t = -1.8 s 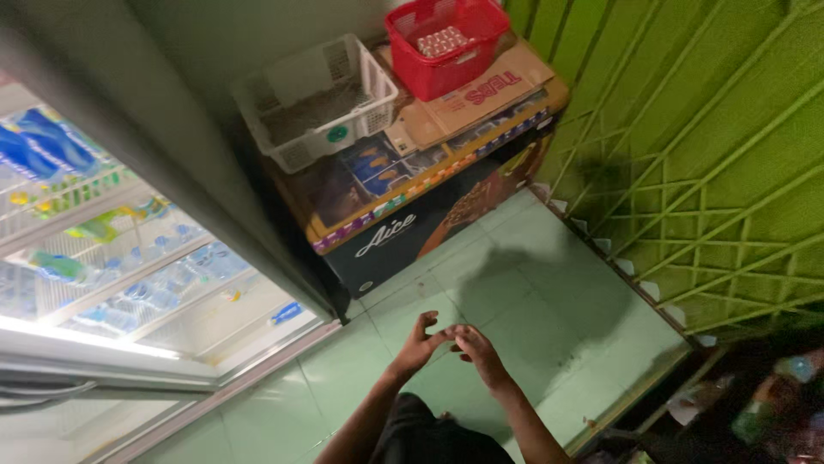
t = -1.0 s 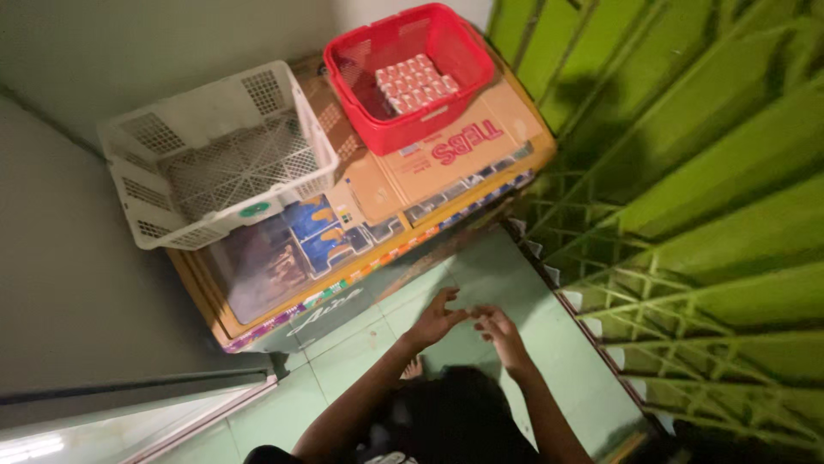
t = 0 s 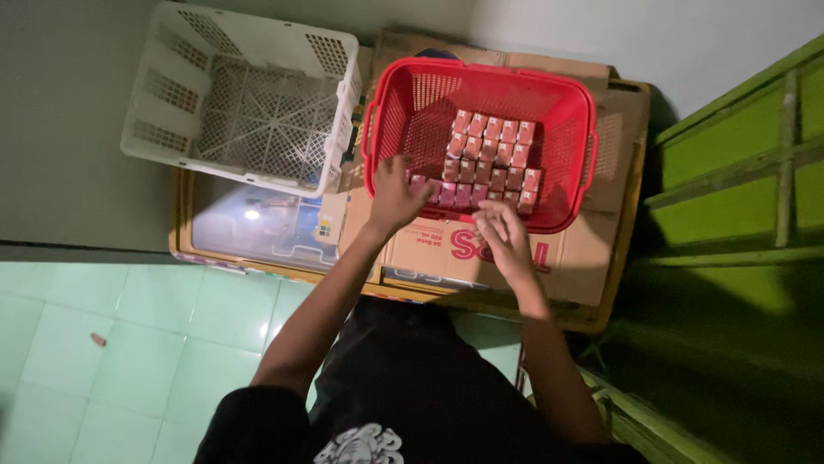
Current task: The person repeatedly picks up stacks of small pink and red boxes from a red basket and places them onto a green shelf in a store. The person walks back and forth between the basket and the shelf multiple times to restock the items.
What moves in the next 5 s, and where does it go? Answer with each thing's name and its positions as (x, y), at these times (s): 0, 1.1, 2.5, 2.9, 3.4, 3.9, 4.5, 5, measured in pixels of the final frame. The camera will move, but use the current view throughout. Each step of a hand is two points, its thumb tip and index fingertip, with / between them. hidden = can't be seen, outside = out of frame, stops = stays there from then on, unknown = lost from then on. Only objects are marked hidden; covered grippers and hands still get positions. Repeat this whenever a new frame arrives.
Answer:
stack of pink milk cartons: (424, 188) hidden (184, 389) outside outside outside outside outside
left hand: (428, 184)/(405, 155) (437, 187)/(424, 163) outside/(96, 405) outside outside outside outside outside
right hand: (481, 222)/(481, 206) (466, 195)/(472, 182) (214, 445)/(160, 361) outside outside outside outside outside

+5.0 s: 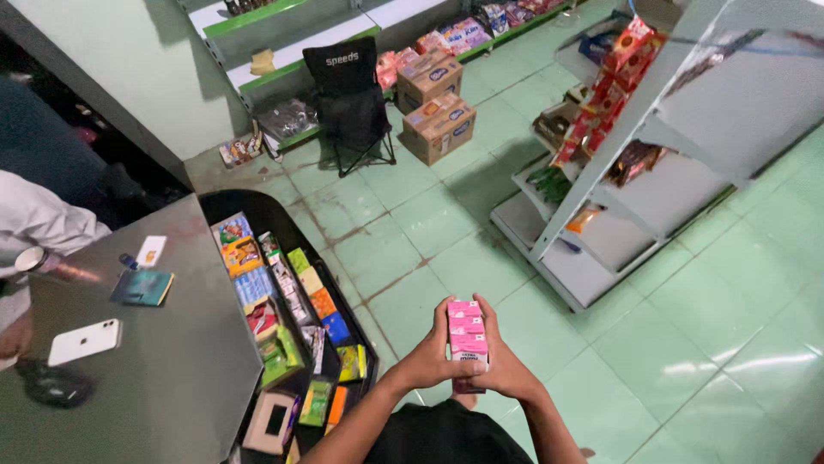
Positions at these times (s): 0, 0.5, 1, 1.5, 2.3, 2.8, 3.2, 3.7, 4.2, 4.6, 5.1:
stack of pink milk cartons: (467, 338) (476, 198) (454, 89) (455, 21) outside outside outside outside outside outside outside
left hand: (481, 366)/(454, 293) (487, 211)/(467, 181) (459, 95)/(448, 80) (461, 24)/(446, 13) outside outside outside outside outside outside outside
right hand: (464, 376)/(479, 292) (475, 219)/(488, 170) (448, 104)/(463, 73) (457, 30)/(459, 2) outside outside outside outside outside outside outside

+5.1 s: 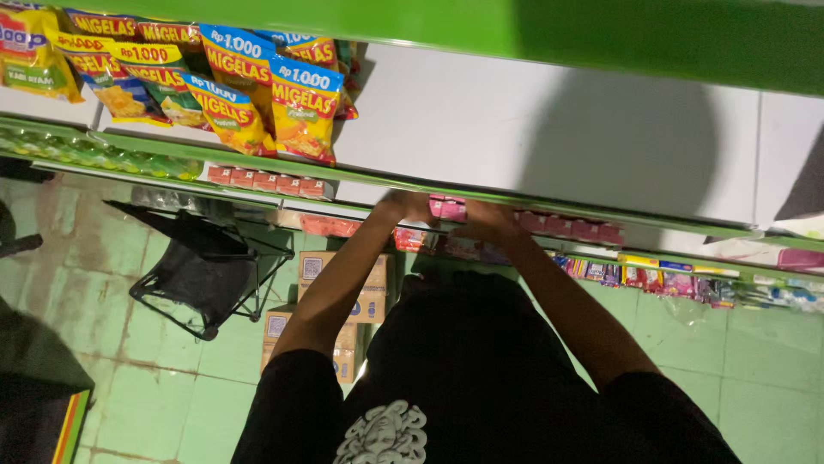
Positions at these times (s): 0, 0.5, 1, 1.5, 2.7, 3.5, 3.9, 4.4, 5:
left hand: (435, 228)/(435, 191) (476, 276)/(432, 218) (413, 398)/(353, 394) outside outside outside outside outside outside
right hand: (444, 234)/(462, 179) (471, 272)/(484, 216) (397, 418)/(370, 371) outside outside outside outside outside outside

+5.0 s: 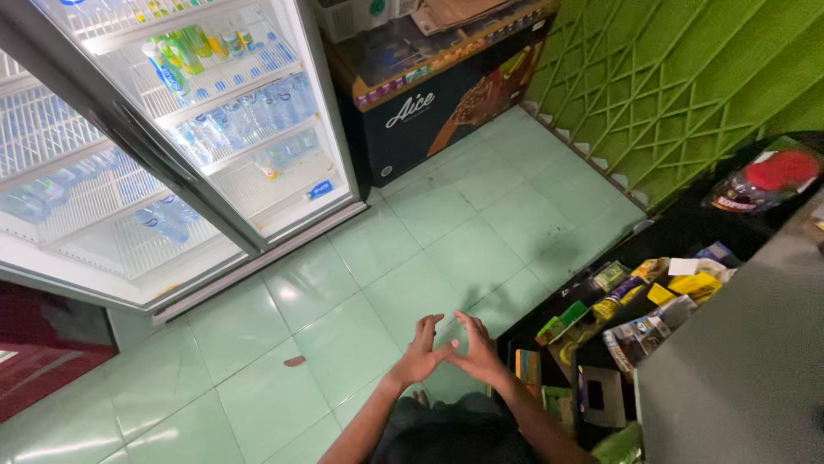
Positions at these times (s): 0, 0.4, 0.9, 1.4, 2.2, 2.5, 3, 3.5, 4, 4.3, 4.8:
left hand: (455, 343)/(441, 315) (425, 258)/(415, 242) (425, 130)/(409, 123) (482, 100)/(476, 90) outside outside outside outside outside outside outside
right hand: (444, 355)/(455, 313) (408, 286)/(413, 253) (413, 154)/(417, 124) (465, 105)/(478, 86) (500, 9)/(507, 0) outside outside outside outside outside outside

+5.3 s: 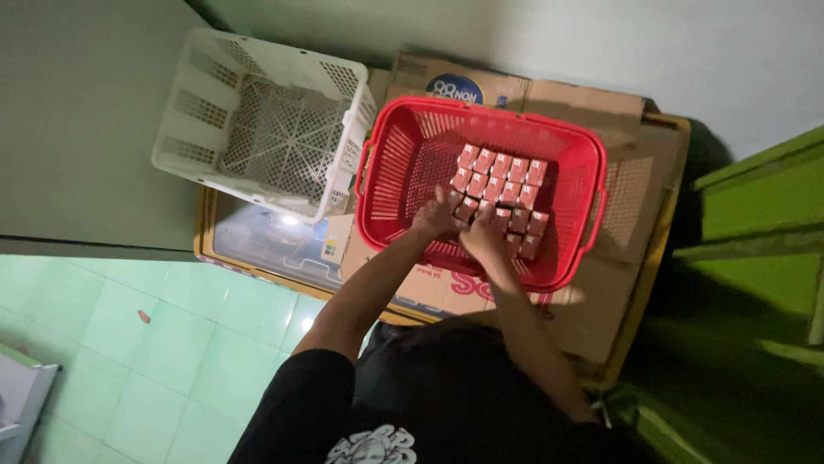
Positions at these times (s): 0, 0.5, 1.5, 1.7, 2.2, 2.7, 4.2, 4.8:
stack of pink milk cartons: (460, 226) (399, 244) outside outside outside outside outside outside
left hand: (467, 232)/(455, 196) (393, 275)/(370, 185) outside outside outside outside outside outside
right hand: (467, 230)/(494, 207) (398, 261)/(395, 207) outside outside outside outside outside outside

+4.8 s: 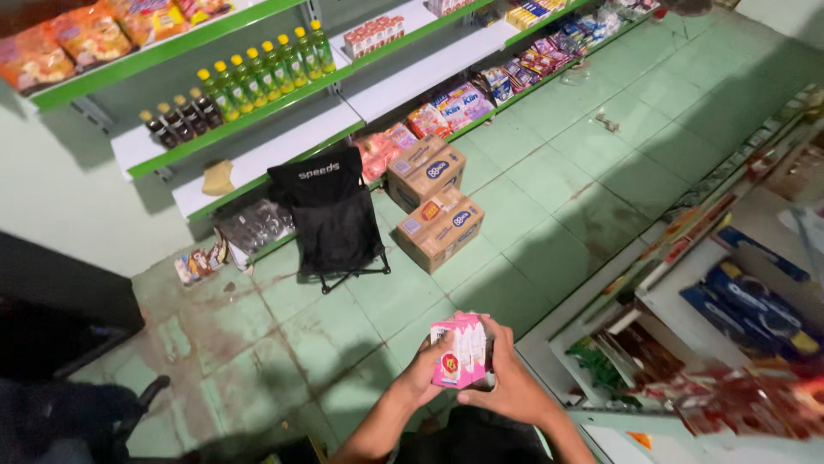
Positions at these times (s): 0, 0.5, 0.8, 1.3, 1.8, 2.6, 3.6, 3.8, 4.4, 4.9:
stack of pink milk cartons: (460, 352) (466, 181) (497, 120) (542, 51) (551, 2) outside outside outside outside outside
left hand: (450, 329)/(469, 314) (465, 191)/(452, 179) (496, 137)/(482, 126) (543, 72)/(524, 70) (554, 18)/(535, 25) outside outside outside outside outside
right hand: (459, 391)/(486, 313) (476, 212)/(458, 167) (505, 156)/(485, 119) (545, 79)/(542, 54) (555, 33)/(542, 15) outside outside (433, 2)/outside (445, 2)/outside outside

